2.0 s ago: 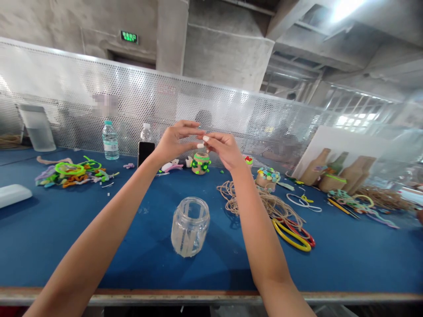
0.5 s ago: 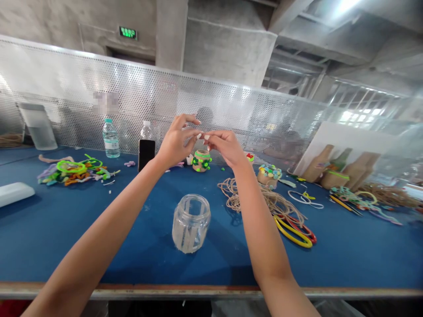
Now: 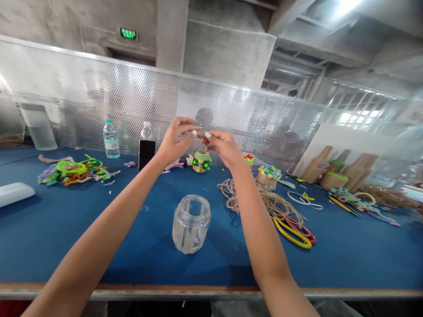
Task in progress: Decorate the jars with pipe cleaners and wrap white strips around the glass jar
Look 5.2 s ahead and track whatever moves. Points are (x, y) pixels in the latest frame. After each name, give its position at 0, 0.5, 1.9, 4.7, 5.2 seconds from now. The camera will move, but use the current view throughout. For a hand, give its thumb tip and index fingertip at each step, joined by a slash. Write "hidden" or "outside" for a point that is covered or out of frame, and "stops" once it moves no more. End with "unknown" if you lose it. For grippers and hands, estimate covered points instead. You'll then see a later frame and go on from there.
tangled jute twine: (263, 202) (263, 202) (271, 185) hidden (211, 131)
left hand: (193, 133)/(201, 130) (194, 133)/(201, 130) (243, 152)/(237, 163) unknown
right hand: (203, 133)/(201, 140) (203, 133)/(206, 142) outside unknown

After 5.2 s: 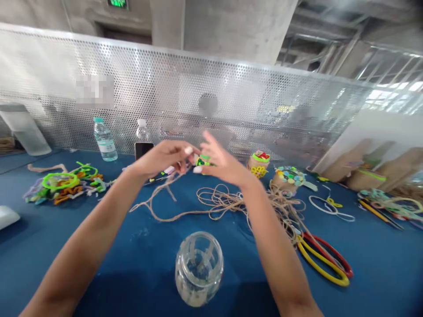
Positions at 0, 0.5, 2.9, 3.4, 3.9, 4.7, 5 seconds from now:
tangled jute twine: (231, 201) (252, 208) (242, 210) (241, 204) (237, 204) (237, 201) (229, 201)
left hand: (188, 149)/(188, 153) (144, 153)/(140, 158) unknown
right hand: (201, 162)/(206, 137) (266, 148)/(266, 153) (279, 174)/(277, 174) (350, 135)/(341, 132) (314, 163)/(313, 155) (381, 52)/outside (229, 144)/(227, 129)

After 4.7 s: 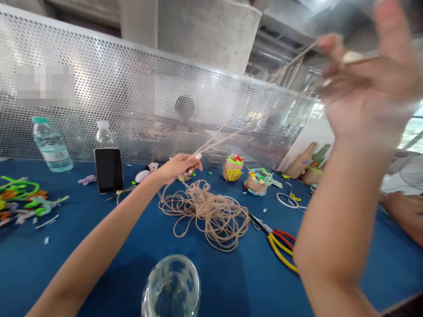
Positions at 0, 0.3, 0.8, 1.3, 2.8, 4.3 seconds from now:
tangled jute twine: (213, 214) (205, 214) (209, 210) (209, 214) (211, 213) (200, 228)
left hand: (202, 158)/(199, 169) (184, 138)/(185, 148) (127, 110)/(134, 121) (126, 141)/(125, 132) (165, 173)/(176, 171) (163, 72)/(171, 85)
right hand: (328, 71)/(345, 23) (203, 152)/(201, 135) (208, 166)/(208, 171) (206, 165)/(206, 170) (215, 162)/(211, 163) (161, 174)/(163, 140)

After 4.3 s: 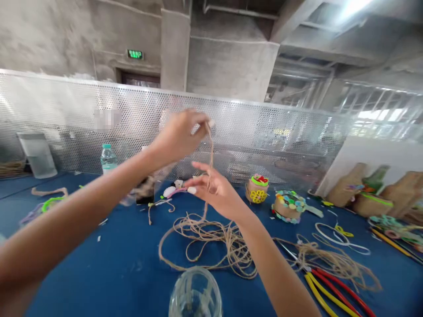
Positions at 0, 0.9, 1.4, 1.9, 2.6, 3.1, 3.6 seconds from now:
tangled jute twine: (221, 240) (240, 239) (236, 239) (230, 233) (227, 233) (227, 236) (212, 239)
left hand: (197, 119)/(201, 126) (224, 187)/(221, 198) unknown
right hand: (192, 189)/(193, 163) (233, 191)/(237, 198) (272, 199)/(275, 202) (224, 180)/(221, 187) (265, 183)/(266, 189) (316, 193)/(312, 197) (221, 169)/(221, 176)

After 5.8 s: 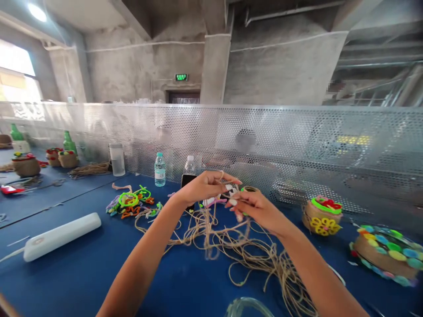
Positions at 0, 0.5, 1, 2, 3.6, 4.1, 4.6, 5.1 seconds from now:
tangled jute twine: (241, 248) (270, 258) (278, 265) (283, 265) (279, 260) (248, 252) (205, 221) (191, 213)
left hand: (230, 188)/(239, 183) (156, 157)/(162, 148) (160, 157)/(160, 160) (220, 169)/(216, 170) (137, 135)/(130, 138) unknown
right hand: (229, 201)/(222, 198) (328, 184)/(323, 183) (372, 199)/(375, 206) (344, 190)/(337, 192) outside (286, 190)/(279, 187) (316, 180)/(311, 177) (314, 197)/(306, 197)

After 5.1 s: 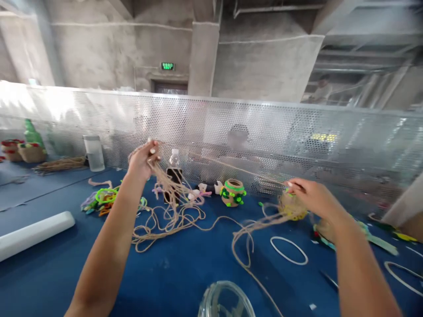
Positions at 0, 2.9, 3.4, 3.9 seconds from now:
tangled jute twine: (173, 207) (203, 208) (188, 207) (177, 219)
left hand: (158, 134)/(166, 142) (212, 174)/(220, 151) (147, 148)/(140, 124) (151, 143)/(155, 131)
right hand: (288, 187)/(281, 187) (213, 217)/(202, 199) (261, 209)/(250, 202) (259, 214)/(243, 184)

